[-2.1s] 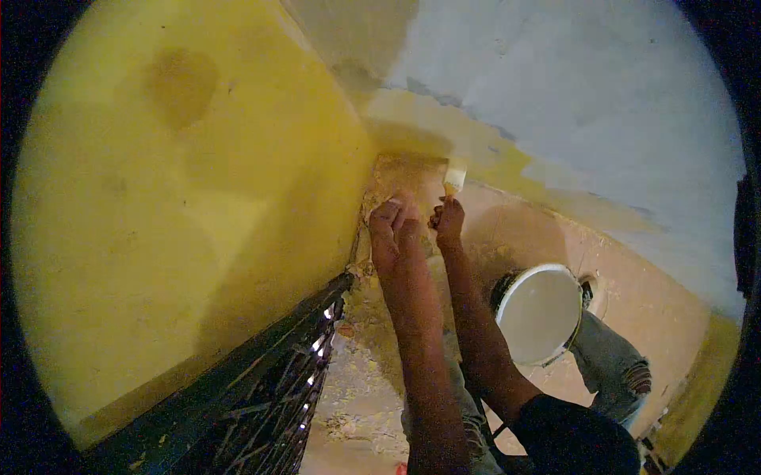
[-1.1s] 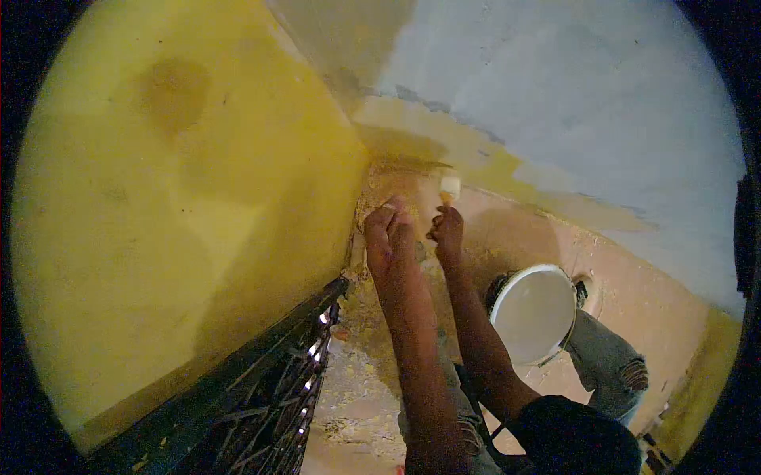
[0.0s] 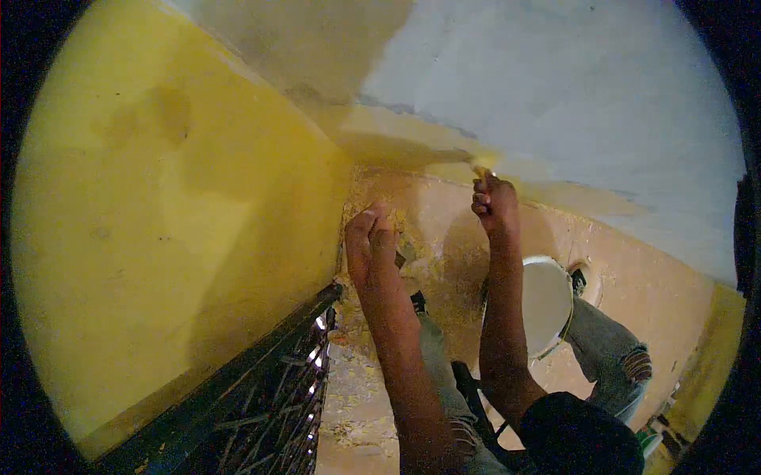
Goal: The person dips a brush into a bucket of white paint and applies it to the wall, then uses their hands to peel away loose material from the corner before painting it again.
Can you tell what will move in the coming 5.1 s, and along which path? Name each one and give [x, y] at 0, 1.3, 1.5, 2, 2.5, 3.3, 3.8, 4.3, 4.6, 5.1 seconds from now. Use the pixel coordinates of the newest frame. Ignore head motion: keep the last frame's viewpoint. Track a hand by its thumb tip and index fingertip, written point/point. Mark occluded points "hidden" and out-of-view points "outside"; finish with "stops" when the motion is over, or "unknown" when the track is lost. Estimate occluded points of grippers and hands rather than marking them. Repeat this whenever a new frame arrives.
paintbrush with yellow handle: [483, 171] [513, 187] [489, 192] [483, 179] [457, 187] [498, 263] [546, 311] [520, 297] stops
left hand: [381, 221]/[376, 208] [388, 214]/[385, 202] [385, 218]/[383, 204] [387, 216]/[371, 208] [380, 218]/[379, 207] [402, 237]/[409, 247] [555, 273]/[538, 262] [573, 266]/[553, 252] [580, 271]/[561, 253] [575, 272]/[555, 252]
right hand: [489, 170]/[476, 179] [513, 201]/[496, 208] [487, 202]/[476, 205] [487, 186]/[475, 198] [455, 196]/[450, 197] [501, 280]/[499, 282] [553, 321]/[552, 322] [524, 299]/[527, 301] stops

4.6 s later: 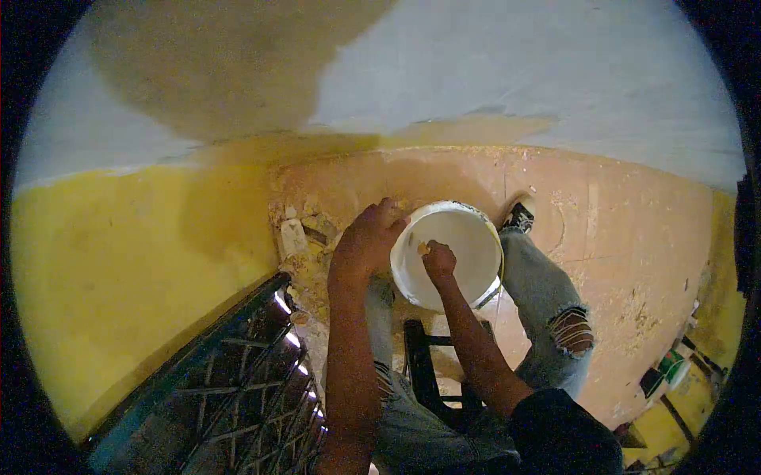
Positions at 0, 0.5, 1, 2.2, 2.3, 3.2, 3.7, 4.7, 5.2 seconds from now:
paintbrush with yellow handle: [423, 248] [433, 247] [422, 244] [425, 259] [424, 257] [420, 259] [418, 255] [334, 215] [273, 199]
left hand: [406, 221]/[390, 206] [401, 223]/[384, 206] [396, 223]/[382, 210] [400, 227]/[383, 212] [399, 226]/[382, 212] [401, 224]/[385, 213] [403, 225]/[386, 212] [298, 245]/[296, 246] [262, 253]/[259, 247]
right hand: [426, 254]/[433, 250] [432, 252]/[441, 252] [421, 245]/[429, 250] [428, 260]/[427, 260] [427, 260]/[428, 253] [424, 267]/[424, 266] [425, 258]/[427, 253] [341, 249]/[339, 245] [270, 199]/[271, 205]

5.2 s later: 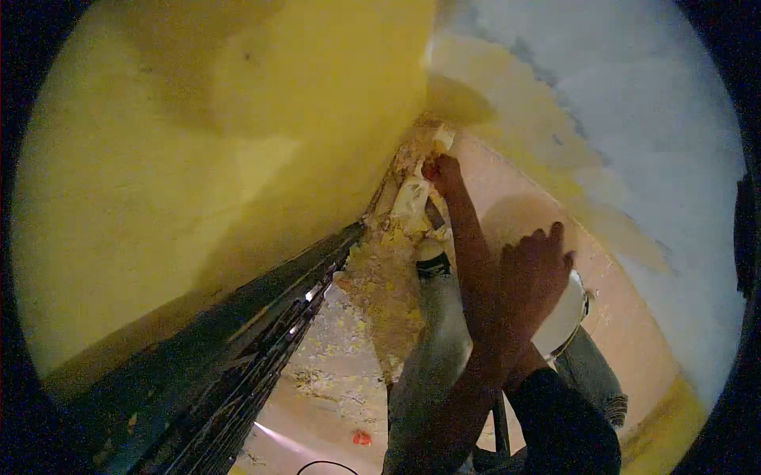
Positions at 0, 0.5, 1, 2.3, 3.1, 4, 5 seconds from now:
paintbrush with yellow handle: [439, 151] [444, 122] [463, 115] [456, 101] [433, 127] [452, 148] [493, 155]
left hand: [569, 256]/[550, 239] [564, 258]/[553, 235] [578, 254]/[561, 237] [581, 255]/[566, 234] unknown
right hand: [434, 148]/[433, 155] [425, 133]/[424, 134] [454, 133]/[448, 128] [452, 111]/[448, 118] [428, 128]/[425, 132] [452, 153]/[445, 152] [491, 163]/[482, 163]

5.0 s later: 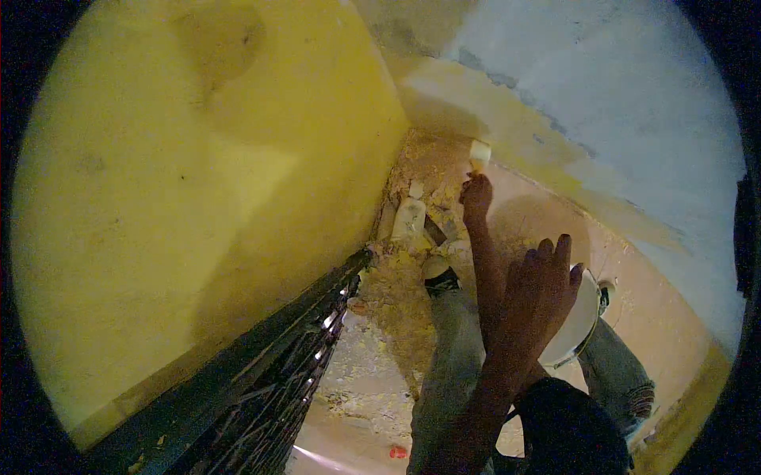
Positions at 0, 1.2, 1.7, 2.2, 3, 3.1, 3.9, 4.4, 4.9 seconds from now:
paintbrush with yellow handle: [477, 165] [484, 201] [463, 171] [465, 164] [457, 174] [451, 180] [437, 148] [450, 157] [439, 165]
left hand: [576, 266]/[561, 245] [581, 258]/[571, 230] [580, 254]/[561, 231] stops
right hand: [477, 174]/[467, 175] [484, 217]/[484, 206] [473, 179]/[473, 168] [476, 170]/[473, 158] [462, 186]/[459, 183] [452, 187]/[448, 185] [423, 157]/[427, 155] [450, 168]/[449, 162] [434, 170]/[430, 169]

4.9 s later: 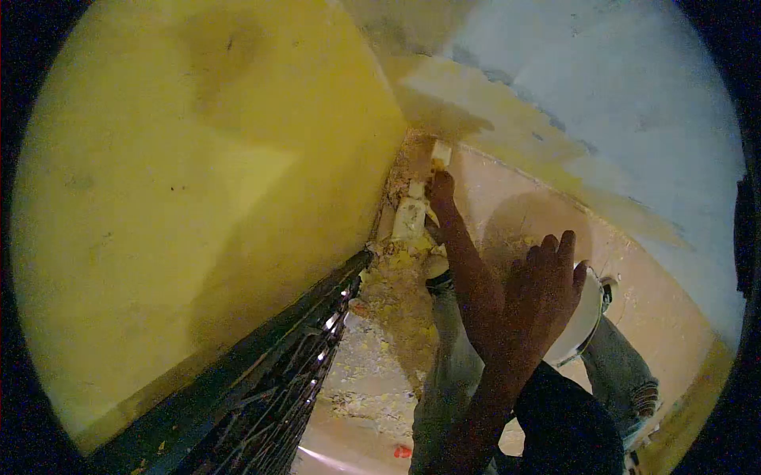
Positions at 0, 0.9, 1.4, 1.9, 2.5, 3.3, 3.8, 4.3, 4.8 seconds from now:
paintbrush with yellow handle: [438, 164] [462, 165] [480, 162] [494, 175] [501, 173] [522, 172] [555, 190] [531, 177] [536, 185]
left hand: [580, 263]/[564, 234] [584, 262]/[564, 233] [586, 260]/[568, 233] [587, 262]/[575, 237] [592, 265]/[579, 240] [590, 266]/[579, 240] [617, 272]/[604, 254] [613, 271]/[600, 271] [567, 212]/[569, 219]
right hand: [433, 169]/[429, 168] [496, 197]/[485, 188] [487, 194]/[479, 181] [512, 192]/[506, 185] [508, 183]/[495, 184] [520, 179]/[509, 183] [560, 210]/[542, 207] [536, 188]/[520, 189] [538, 232]/[523, 228]

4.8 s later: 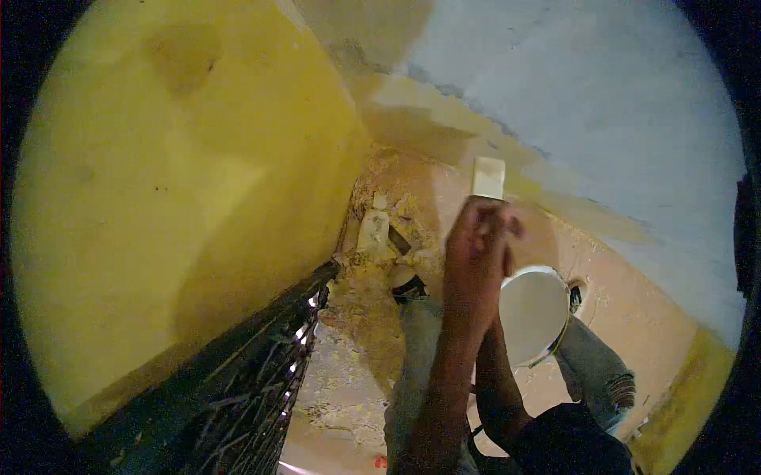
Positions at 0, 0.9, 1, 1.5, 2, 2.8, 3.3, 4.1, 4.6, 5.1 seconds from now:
paintbrush with yellow handle: [486, 191] [522, 310] [521, 307] [516, 300] [509, 300] [505, 312] [511, 309] [505, 313] [513, 314] [526, 301]
left hand: [505, 210]/[509, 217] [554, 285]/[537, 272] [560, 285]/[544, 268] [568, 285]/[551, 268] [569, 285]/[551, 266] [561, 282]/[544, 262] [569, 285]/[552, 268] [569, 284]/[549, 261] [560, 284]/[542, 262] [568, 265]/[556, 255]
right hand: [490, 235]/[476, 231] [527, 315]/[530, 314] [523, 309]/[527, 309] [519, 303]/[524, 305] [509, 304]/[514, 306] [506, 320]/[506, 320] [514, 315]/[519, 310] [509, 315]/[504, 320] [520, 320]/[520, 318] [527, 314]/[519, 307]

